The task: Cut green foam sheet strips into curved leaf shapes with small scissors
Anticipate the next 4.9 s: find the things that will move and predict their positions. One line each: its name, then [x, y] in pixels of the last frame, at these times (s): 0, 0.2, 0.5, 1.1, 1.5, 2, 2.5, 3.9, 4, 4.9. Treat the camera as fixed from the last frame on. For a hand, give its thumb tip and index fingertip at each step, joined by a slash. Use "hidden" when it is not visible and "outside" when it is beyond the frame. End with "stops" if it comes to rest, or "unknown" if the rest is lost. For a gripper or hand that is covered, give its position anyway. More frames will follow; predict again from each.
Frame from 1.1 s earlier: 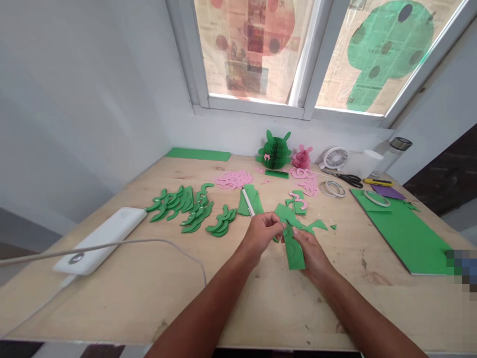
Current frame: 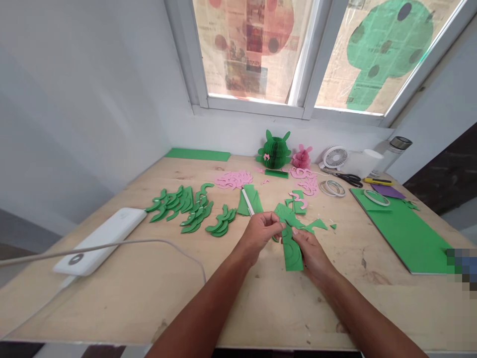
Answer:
right hand: [291, 229]/[290, 247] [291, 229]/[292, 247] [291, 229]/[291, 246] [291, 229]/[293, 248] [292, 228]/[289, 244] [294, 227]/[286, 242] [294, 228]/[284, 243] [297, 228]/[292, 232] [297, 227]/[293, 230] [293, 229]/[292, 236]

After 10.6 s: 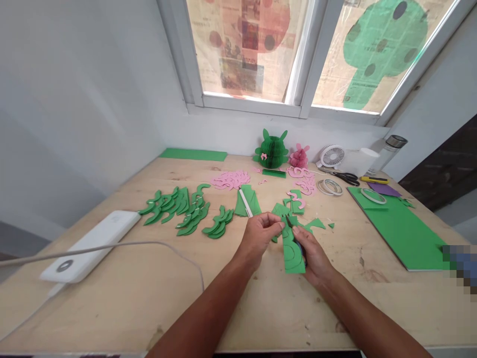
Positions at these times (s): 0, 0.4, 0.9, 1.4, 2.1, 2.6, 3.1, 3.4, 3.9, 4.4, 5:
green foam strip with traced curves: [292, 251] [291, 251] [289, 250] [289, 250] [287, 250] [283, 251] [281, 251] [280, 252] [278, 253] stops

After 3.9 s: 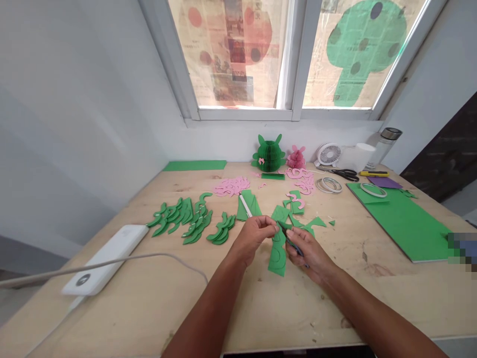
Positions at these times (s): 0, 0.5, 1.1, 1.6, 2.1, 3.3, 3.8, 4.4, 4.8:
green foam strip with traced curves: [278, 253] [277, 254] [276, 255] [275, 254] [278, 251] [285, 238] [278, 223] [288, 220] [283, 221]
small blue-handled scissors: [292, 244] [292, 244] [291, 242] [289, 241] [289, 238] [298, 228] [303, 223] [313, 220] [303, 223]
left hand: [280, 229]/[277, 231] [279, 230]/[277, 232] [279, 230]/[276, 233] [279, 230]/[276, 233] [280, 229]/[277, 232] [282, 225]/[276, 227] [274, 217]/[263, 217] [286, 228]/[279, 225] [289, 230]/[281, 232]

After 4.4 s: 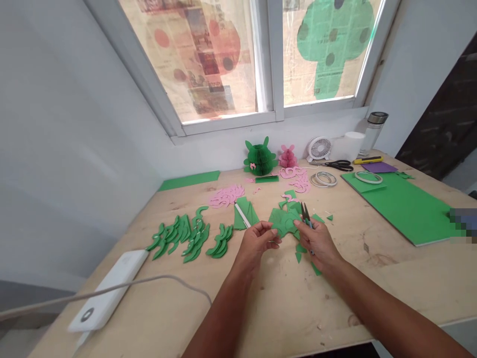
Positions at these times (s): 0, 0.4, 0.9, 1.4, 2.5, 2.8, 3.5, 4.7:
green foam strip with traced curves: [282, 223] [277, 225] [272, 224] stops
small blue-handled scissors: [307, 219] [298, 224] [292, 236] stops
right hand: [294, 220]/[303, 227] [286, 227]/[293, 233] [290, 222]/[284, 237] stops

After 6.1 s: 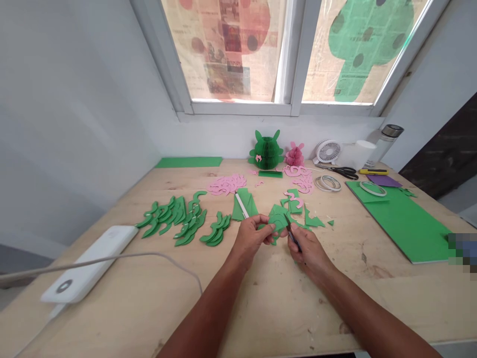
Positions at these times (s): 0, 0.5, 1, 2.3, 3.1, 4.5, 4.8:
left hand: [279, 226]/[273, 227] [278, 226]/[272, 226] [277, 226]/[270, 225] [277, 226]/[270, 224] [276, 226]/[272, 225] [283, 226]/[280, 215] [289, 229]/[285, 234]

